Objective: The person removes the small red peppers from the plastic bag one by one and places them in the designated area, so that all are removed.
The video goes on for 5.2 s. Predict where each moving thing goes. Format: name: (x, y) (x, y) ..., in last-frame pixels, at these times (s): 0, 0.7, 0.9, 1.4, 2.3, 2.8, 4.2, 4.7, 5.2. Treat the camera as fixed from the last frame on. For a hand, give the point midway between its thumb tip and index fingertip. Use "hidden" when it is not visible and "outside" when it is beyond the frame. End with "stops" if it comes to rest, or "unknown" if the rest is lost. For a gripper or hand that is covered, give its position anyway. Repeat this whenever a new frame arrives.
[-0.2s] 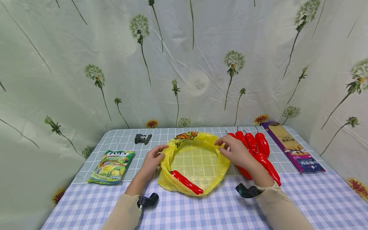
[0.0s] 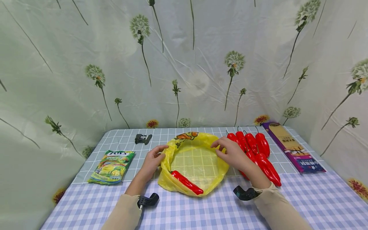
red chili pepper: (187, 183) (187, 183) (187, 183) (187, 183) (187, 183) (190, 183) (205, 170) (218, 162) (231, 153)
right hand: (213, 151) (200, 160) (196, 163) (186, 175) (181, 182) (184, 181) (196, 166) (209, 155) (223, 146)

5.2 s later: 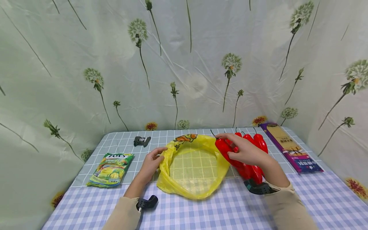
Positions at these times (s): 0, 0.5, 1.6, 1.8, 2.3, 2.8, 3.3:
red chili pepper: (229, 153) (243, 147) (268, 154) (273, 157) (278, 163) (278, 167) (279, 171)
right hand: (221, 147) (237, 141) (261, 147) (265, 149) (271, 157) (273, 161) (273, 163)

